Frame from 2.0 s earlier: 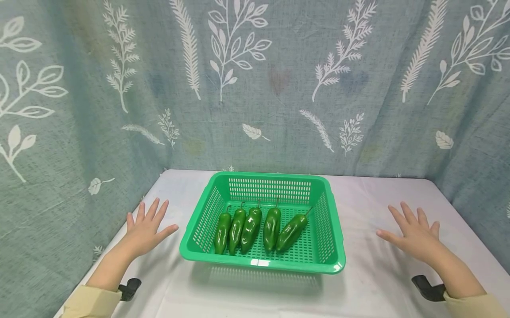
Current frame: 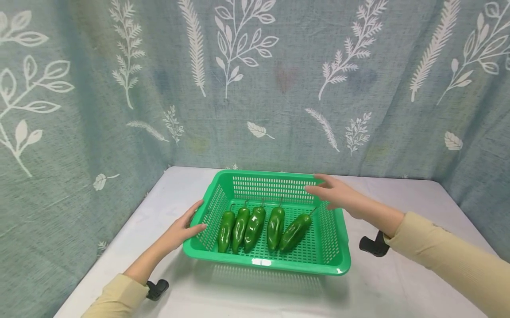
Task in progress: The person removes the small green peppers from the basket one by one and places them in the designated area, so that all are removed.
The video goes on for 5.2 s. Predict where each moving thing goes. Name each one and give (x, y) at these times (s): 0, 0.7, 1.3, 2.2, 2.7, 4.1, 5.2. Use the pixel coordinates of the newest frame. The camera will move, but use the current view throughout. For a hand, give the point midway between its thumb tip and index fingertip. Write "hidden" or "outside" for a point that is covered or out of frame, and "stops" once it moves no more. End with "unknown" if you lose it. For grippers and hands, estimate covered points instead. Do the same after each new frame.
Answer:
small green pepper: (296, 231) (296, 231) (296, 231) (294, 238) (291, 237) (283, 226) (307, 199)
right hand: (300, 181) (283, 187) (281, 199) (278, 213) (276, 220) (269, 208) (298, 179)

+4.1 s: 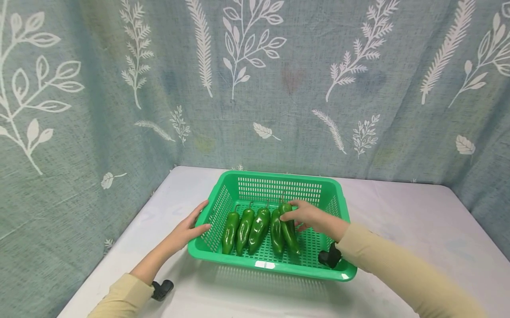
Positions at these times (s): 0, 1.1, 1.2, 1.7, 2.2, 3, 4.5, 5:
small green pepper: (288, 229) (313, 201) (320, 196) (345, 190) (359, 190) (359, 207) (358, 220) (358, 220)
right hand: (274, 209) (304, 181) (310, 177) (336, 170) (349, 171) (351, 190) (359, 202) (361, 193)

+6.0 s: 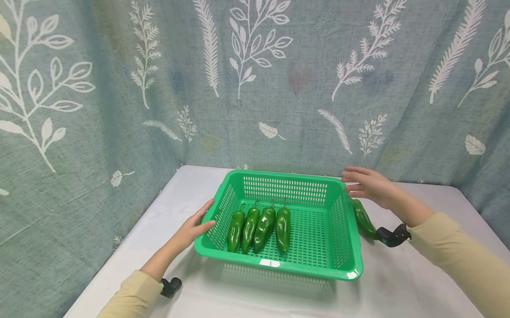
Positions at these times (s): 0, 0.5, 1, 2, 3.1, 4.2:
right hand: (334, 171) (314, 170) (298, 176) (280, 200) (270, 215) (267, 222)

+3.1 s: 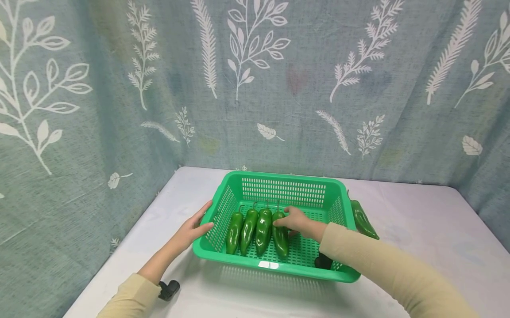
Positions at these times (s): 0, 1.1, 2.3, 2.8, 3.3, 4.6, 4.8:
small green pepper: (280, 235) (280, 239) (276, 222) (290, 209) (313, 201) (370, 196) (373, 197)
right hand: (269, 216) (266, 224) (263, 204) (279, 191) (302, 181) (358, 176) (362, 179)

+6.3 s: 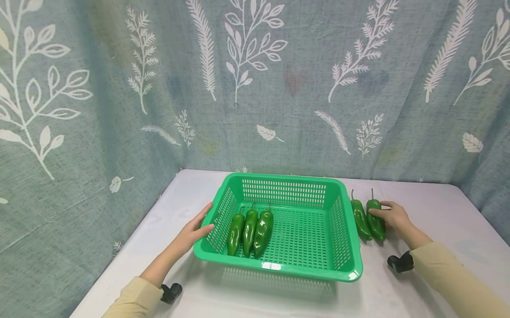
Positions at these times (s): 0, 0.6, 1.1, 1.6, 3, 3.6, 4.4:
right hand: (367, 207) (369, 207) (371, 199) (366, 188) (303, 168) (279, 181) (261, 204)

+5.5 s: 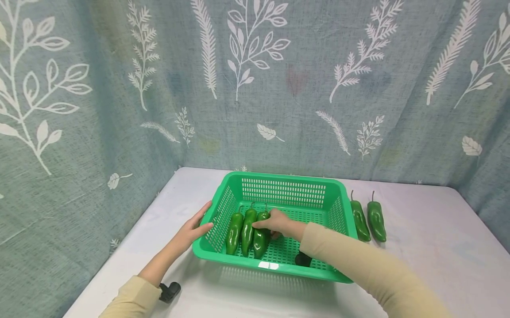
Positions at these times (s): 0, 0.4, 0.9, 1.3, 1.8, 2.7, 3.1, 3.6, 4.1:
small green pepper: (261, 235) (261, 237) (267, 236) (268, 231) (269, 227) (276, 213) (284, 203) (301, 193) (327, 193)
right hand: (252, 219) (251, 221) (253, 220) (254, 215) (255, 211) (263, 195) (272, 186) (291, 176) (318, 175)

